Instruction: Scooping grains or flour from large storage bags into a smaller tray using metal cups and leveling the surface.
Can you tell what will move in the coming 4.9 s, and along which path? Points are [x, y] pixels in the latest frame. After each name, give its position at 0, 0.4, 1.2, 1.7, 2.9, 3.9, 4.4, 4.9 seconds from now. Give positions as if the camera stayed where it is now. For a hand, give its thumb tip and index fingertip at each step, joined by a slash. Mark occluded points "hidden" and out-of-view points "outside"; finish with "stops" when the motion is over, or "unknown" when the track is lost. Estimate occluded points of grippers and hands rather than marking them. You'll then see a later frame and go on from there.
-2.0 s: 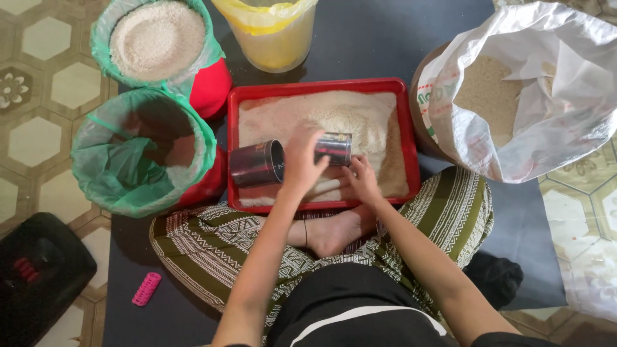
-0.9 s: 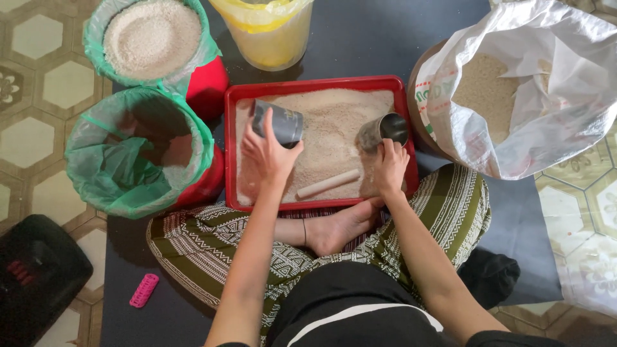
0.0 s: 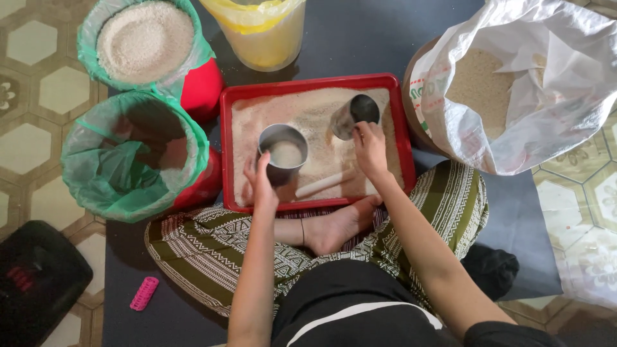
large dark printed tin cup: [282, 152] [267, 168] [278, 132] [292, 83] [258, 155] stops
small shiny steel cup: [355, 116] [327, 139] stops
white leveling stick: [325, 183] [325, 183] [325, 183] [328, 178] [323, 182] [325, 114] [329, 157] [336, 167]
left hand: [268, 147]/[251, 154] [254, 166]/[233, 172] [284, 135]/[243, 128] [319, 113]/[279, 64] [280, 164]/[242, 152] stops
right hand: [354, 131]/[354, 132] [323, 162]/[327, 158] [323, 159]/[321, 144] [313, 191]/[317, 189] [324, 187]/[323, 178] [326, 124]/[327, 111] [331, 165]/[329, 151] [333, 168]/[335, 149]

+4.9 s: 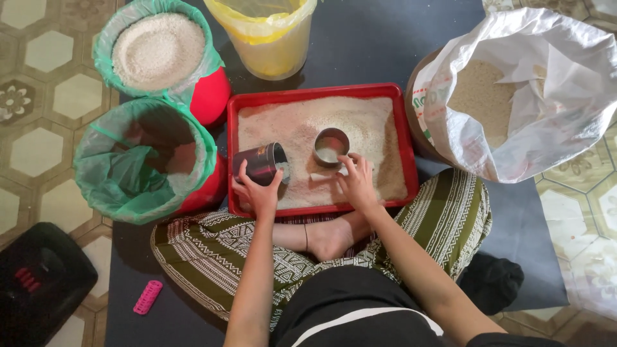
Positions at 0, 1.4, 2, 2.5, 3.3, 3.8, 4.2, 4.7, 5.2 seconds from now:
large dark printed tin cup: [260, 165] [259, 168] [259, 168] [259, 168] [259, 168] [259, 168] [259, 168] [259, 168] [262, 153]
small shiny steel cup: [331, 147] [77, 233] [28, 173] outside [221, 138] [327, 153] [329, 165] [338, 158] [376, 128]
left hand: [282, 172]/[245, 162] [123, 227]/[23, 233] [48, 196]/[3, 140] [31, 184]/outside [243, 162]/[196, 116] [341, 170]/[315, 137] [324, 188]/[309, 163] [302, 174]/[296, 167] [287, 163]/[243, 139]
right hand: [336, 177]/[338, 158] [343, 185]/[347, 166] [338, 188]/[340, 170] [339, 188]/[340, 171] [339, 186]/[340, 173] [339, 180]/[347, 151] [338, 185]/[339, 170] [347, 171]/[350, 167] [375, 137]/[378, 141]

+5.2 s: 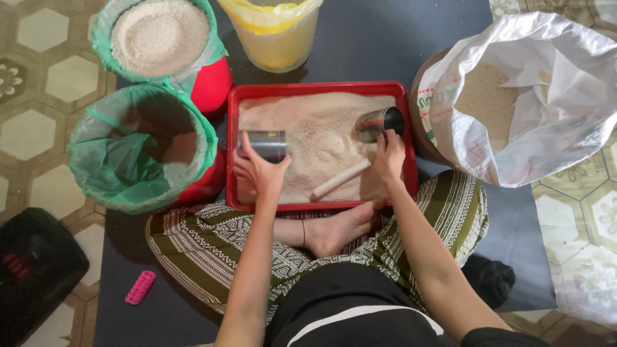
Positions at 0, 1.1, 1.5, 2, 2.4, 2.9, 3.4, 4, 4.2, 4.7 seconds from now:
large dark printed tin cup: [262, 146] [303, 142] [282, 145] [280, 148] [285, 129] [318, 87] [304, 99] [260, 160] [262, 159] [258, 163]
small shiny steel cup: [380, 125] [353, 139] [353, 123] [334, 139] [333, 137] stops
white leveling stick: [341, 178] [341, 178] [341, 178] [341, 178] [341, 178] [344, 179] [343, 179] [343, 113] [337, 125] [351, 170]
left hand: [288, 157]/[243, 131] [319, 144]/[274, 128] [269, 140]/[245, 148] [274, 146]/[243, 148] [293, 129]/[252, 118] [336, 126]/[332, 79] [324, 130]/[306, 90] [283, 170]/[249, 152] [286, 168]/[251, 149] [341, 155]/[331, 143]
right hand: [377, 134]/[381, 139] [366, 143]/[361, 146] [349, 137]/[350, 138] [332, 159]/[332, 158] [332, 167]/[335, 154] [337, 186]/[335, 175] [337, 186]/[334, 173] [336, 117]/[338, 112] [333, 130]/[332, 123] [330, 178]/[330, 173]

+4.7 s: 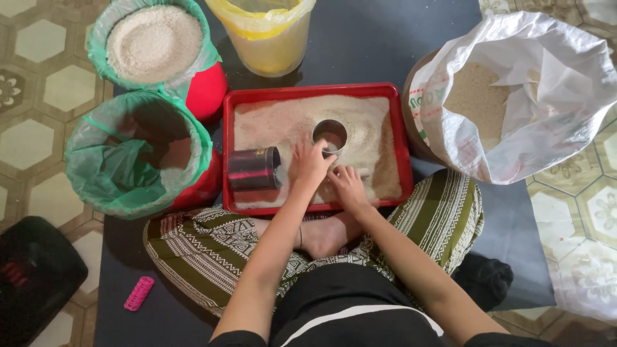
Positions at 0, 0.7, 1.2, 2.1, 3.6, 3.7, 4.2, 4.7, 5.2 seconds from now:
large dark printed tin cup: [255, 169] [255, 169] [255, 169] [255, 169] [266, 152] [274, 145] [297, 138] [288, 149] [264, 160]
small shiny steel cup: [329, 139] [172, 226] [107, 220] [159, 145] [343, 139] [338, 137] [352, 133] [355, 129] [338, 143]
white leveling stick: [347, 173] [336, 178] stops
left hand: [338, 159]/[327, 147] [186, 235]/[131, 231] [132, 205]/[64, 207] [174, 174]/[141, 121] [293, 164]/[258, 133] [298, 161]/[271, 126] [320, 150]/[284, 120] [278, 145]/[249, 153] [267, 161]/[225, 163]
right hand: [328, 182]/[328, 177] [335, 189]/[328, 176] [331, 188]/[327, 176] [331, 185]/[327, 175] [344, 158]/[342, 154] [345, 152]/[344, 148] [358, 144]/[354, 144] [365, 142]/[362, 144] [336, 164]/[337, 160]

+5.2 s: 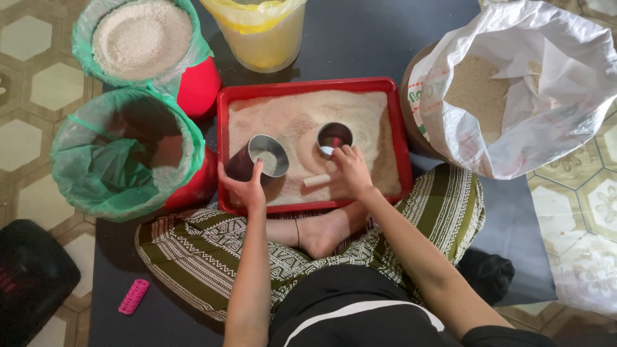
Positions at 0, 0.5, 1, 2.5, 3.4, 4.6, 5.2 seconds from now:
small shiny steel cup: [335, 141] [320, 143] [321, 144] [321, 144] [321, 144] [89, 230] [101, 214]
white leveling stick: [330, 178] [330, 178] [330, 178] [333, 177] [352, 159] stops
left hand: [262, 161]/[219, 163] [262, 161]/[222, 163] [260, 160]/[222, 162] [284, 154]/[250, 139] [302, 159]/[278, 136] [118, 215]/[35, 233] [137, 205]/[61, 182]
right hand: [332, 162]/[333, 159] [324, 164]/[320, 162] [320, 169]/[320, 153] [340, 182]/[337, 172] [347, 167]/[348, 155] stops

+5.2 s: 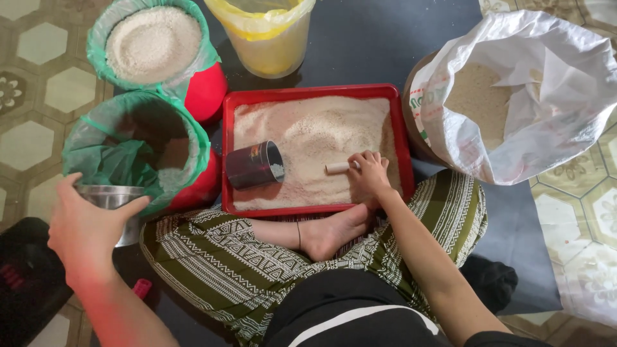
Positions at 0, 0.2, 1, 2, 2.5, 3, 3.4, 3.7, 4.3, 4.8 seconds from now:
large dark printed tin cup: [255, 165] [255, 165] [255, 165] [255, 165] [255, 165] [258, 160] [259, 142] [293, 136] [302, 144] [278, 162]
small shiny steel cup: [111, 212] [113, 208] [112, 193] [332, 136] [349, 136] [320, 120] [374, 125] [368, 135] [360, 125] [332, 147]
left hand: [146, 204]/[74, 179] [147, 205]/[82, 172] [143, 210]/[122, 166] [346, 152]/[323, 114] [308, 157]/[293, 143] [281, 167]/[238, 158] [287, 155]/[245, 131] [313, 153]/[284, 118] [288, 144]/[269, 147] [270, 167]/[248, 170]
right hand: [350, 171]/[350, 163] [349, 169]/[350, 160] [349, 168]/[350, 160] [345, 173]/[354, 146] [349, 153]/[354, 147] [320, 136]/[325, 131] [372, 137]/[379, 136] [367, 141]/[372, 147] [373, 131]/[368, 135] [327, 165]/[333, 163]

